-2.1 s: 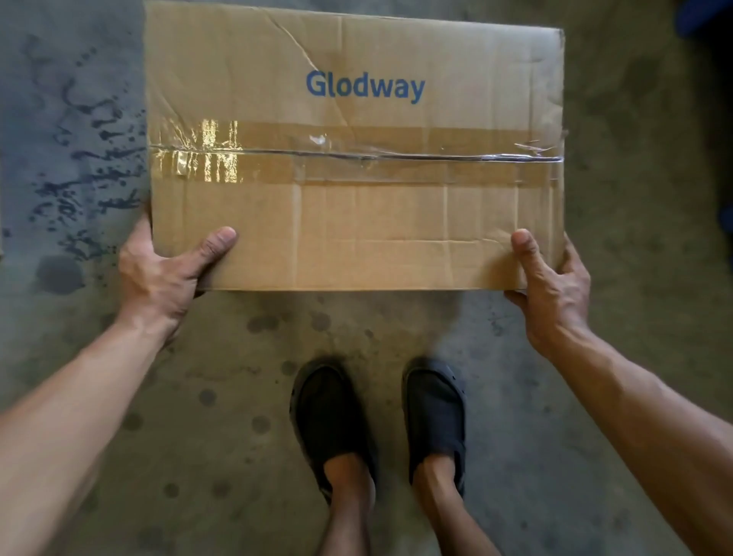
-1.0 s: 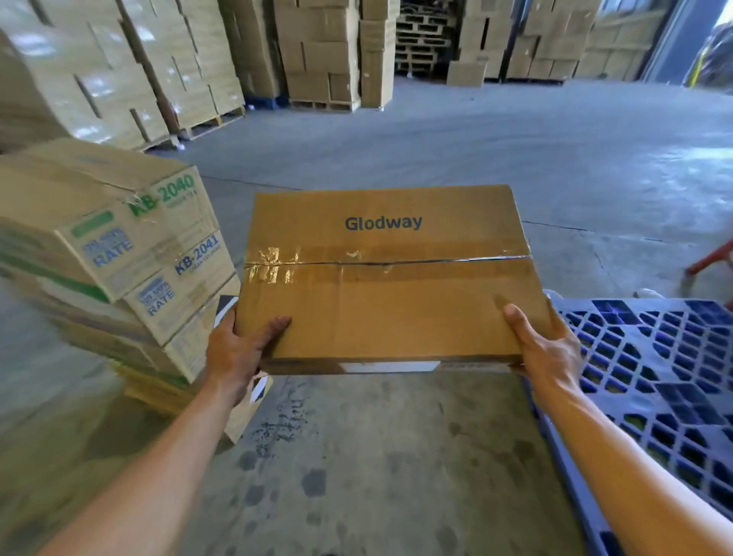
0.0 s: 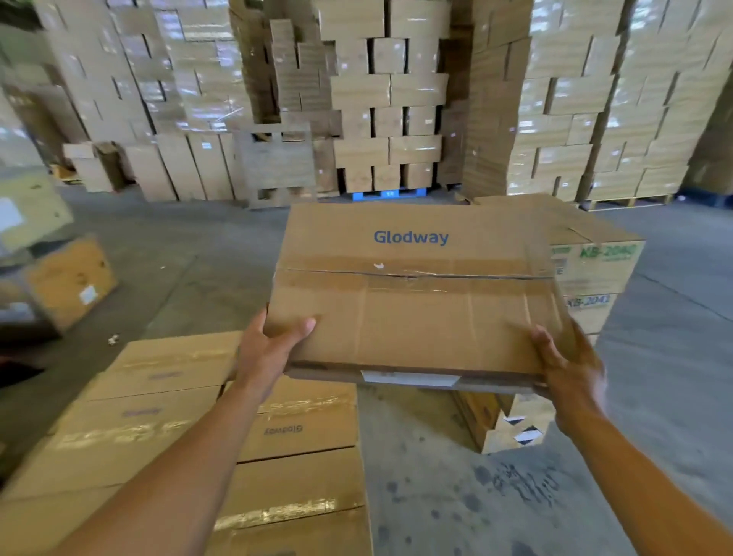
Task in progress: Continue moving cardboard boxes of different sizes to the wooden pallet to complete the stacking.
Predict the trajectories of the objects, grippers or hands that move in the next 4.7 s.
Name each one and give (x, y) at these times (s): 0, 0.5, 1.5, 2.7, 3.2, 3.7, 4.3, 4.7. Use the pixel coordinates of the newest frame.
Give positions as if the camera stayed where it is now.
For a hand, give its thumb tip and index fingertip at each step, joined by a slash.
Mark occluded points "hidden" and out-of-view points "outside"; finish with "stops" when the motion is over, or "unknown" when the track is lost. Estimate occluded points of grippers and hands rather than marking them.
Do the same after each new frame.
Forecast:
plain Glodway cardboard box with white label: (418, 287) (267, 269) (273, 310) (286, 346) (272, 342) stops
left hand: (315, 319)/(291, 309) (194, 294)/(181, 287) (228, 337)/(218, 329) (243, 376)/(227, 369) (241, 375)/(235, 366) (254, 321)/(245, 313) (317, 272)/(309, 247) (435, 254)/(418, 232)
right hand: (535, 319)/(571, 314) (347, 285)/(386, 290) (325, 318)/(349, 317) (332, 355)/(355, 359) (327, 363)/(344, 355) (340, 324)/(360, 316) (453, 268)/(498, 265) (563, 255)/(604, 256)

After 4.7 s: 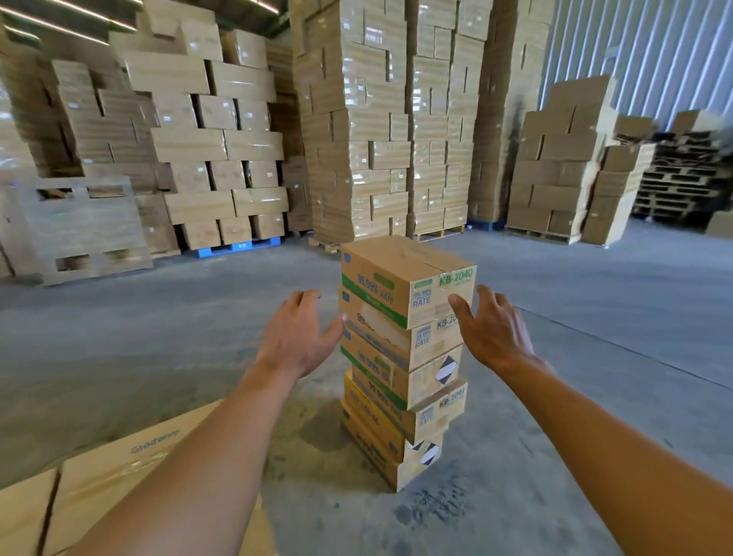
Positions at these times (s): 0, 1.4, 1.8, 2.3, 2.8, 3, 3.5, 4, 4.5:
green-striped KB-2040 Glodway box: (407, 275) (407, 282) (408, 279) (402, 276) (398, 257) (389, 240) (337, 220) (286, 251) (209, 343)
left hand: (342, 313)/(318, 292) (362, 239)/(353, 236) (360, 248)/(347, 246) (354, 245)/(348, 246) (347, 233)/(347, 232) (336, 221)/(332, 220) (290, 219)/(281, 218) (237, 259)/(205, 264) (76, 415)/(27, 406)
right hand: (453, 293)/(477, 288) (412, 263)/(434, 273) (409, 266)/(428, 276) (401, 265)/(424, 281) (409, 250)/(436, 257) (407, 231)/(432, 234) (383, 219)/(396, 224) (344, 250)/(351, 247) (305, 327)/(311, 325)

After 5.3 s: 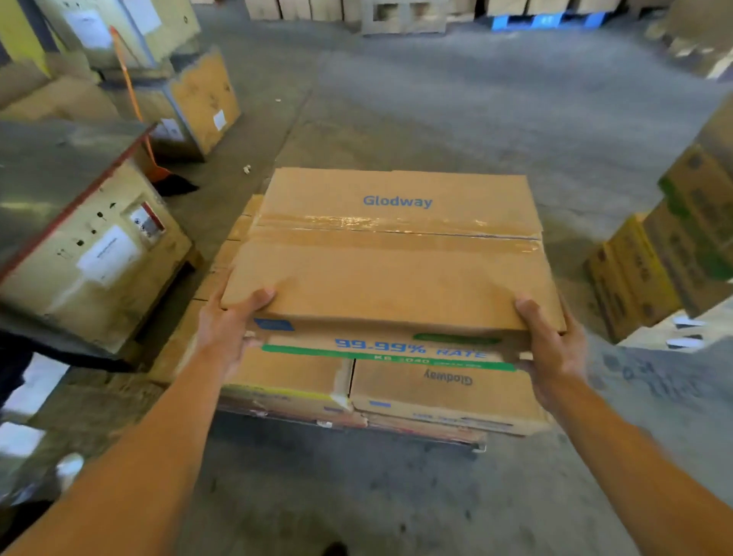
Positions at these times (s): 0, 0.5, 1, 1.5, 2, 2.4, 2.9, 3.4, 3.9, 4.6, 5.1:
green-striped KB-2040 Glodway box: (392, 252) (352, 306) (348, 318) (348, 320) (385, 316) stops
torn grey-striped KB-2041 Glodway box: (719, 132) (719, 132) (719, 132) (719, 132) (719, 132) (719, 132) (719, 132) (719, 132) (719, 132) outside outside
left hand: (275, 289)/(246, 270) (265, 338)/(244, 319) (265, 348)/(247, 330) (265, 344)/(235, 328) (480, 245)/(438, 214) outside outside outside outside outside outside
right hand: (520, 300)/(538, 289) (443, 343)/(469, 340) (432, 361)/(459, 357) (431, 363)/(459, 354) outside outside outside outside outside outside outside

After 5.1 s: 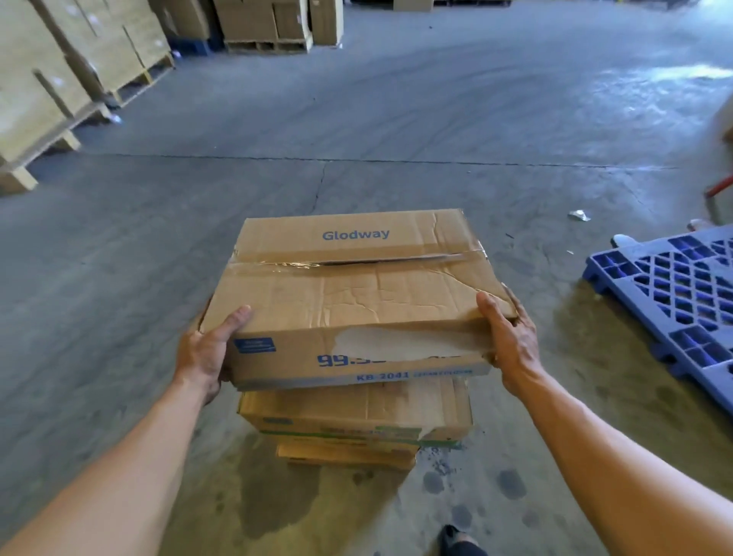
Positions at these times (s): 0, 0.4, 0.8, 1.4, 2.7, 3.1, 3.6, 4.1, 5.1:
torn grey-striped KB-2041 Glodway box: (357, 289) (361, 232) (383, 293) outside outside outside outside outside outside
left hand: (246, 306)/(235, 303) (275, 288)/(255, 282) (365, 462)/(296, 471) unknown
right hand: (482, 291)/(500, 280) (497, 205)/(502, 193) (540, 227)/(514, 211) outside/(673, 385) outside outside outside outside outside

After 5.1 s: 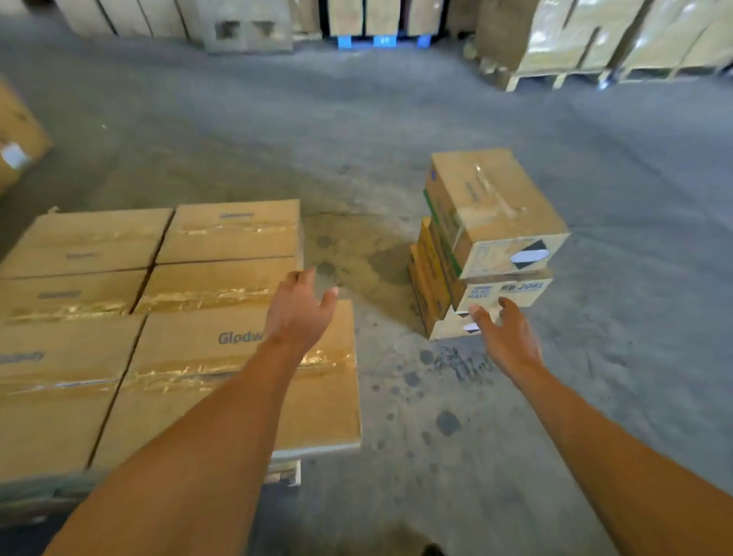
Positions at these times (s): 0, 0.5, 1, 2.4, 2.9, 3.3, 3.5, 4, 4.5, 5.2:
green-striped Glodway box with tape patch: (495, 206) (495, 206) (495, 206) (494, 233) (507, 214) (566, 116) (546, 86) (438, 87) (346, 140) (237, 176)
left hand: (330, 290)/(309, 274) (496, 193)/(470, 178) (480, 152)/(464, 143) (449, 158)/(443, 165) (460, 138)/(459, 146) (495, 50)/(491, 62) (481, 35)/(470, 45) (393, 59)/(371, 67) (295, 137)/(270, 132) (129, 197)/(80, 194)
right hand: (473, 299)/(499, 294) (593, 219)/(611, 224) (540, 174)/(558, 183) (481, 219)/(486, 244) (505, 199)/(514, 215) (581, 88)/(599, 105) (590, 53)/(608, 75) (512, 70)/(517, 77) (442, 128)/(438, 138) (322, 175)/(334, 174)

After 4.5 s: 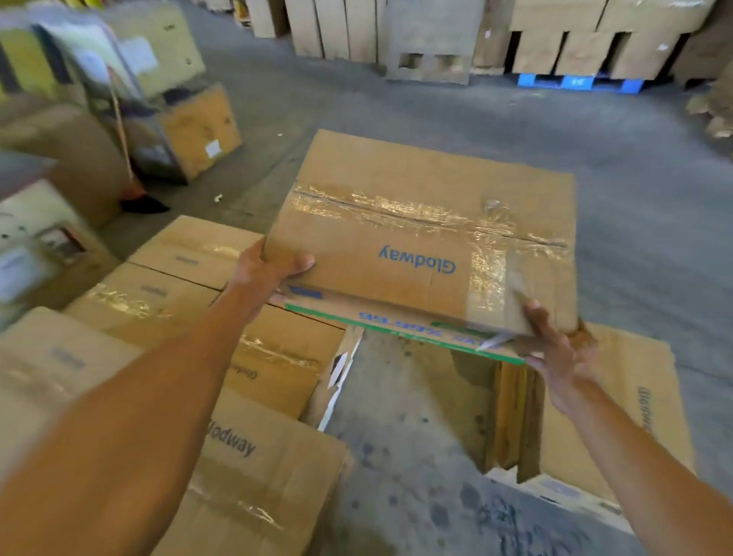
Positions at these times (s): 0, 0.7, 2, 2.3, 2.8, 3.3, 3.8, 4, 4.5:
green-striped Glodway box with tape patch: (426, 238) (276, 255) (193, 285) (196, 293) (199, 294) (198, 283) stops
left hand: (315, 260)/(294, 244) (115, 294)/(96, 270) (69, 283)/(75, 273) (71, 292)/(74, 284) (77, 298)/(63, 276) (94, 297)/(97, 279) (140, 446)/(166, 388) outside/(260, 481) (549, 468)/(531, 378)
right hand: (531, 301)/(534, 296) (324, 321)/(345, 319) (151, 318)/(191, 325) (163, 327)/(191, 343) (163, 330)/(196, 350) (169, 331)/(211, 335) (218, 534)/(309, 521) outside outside

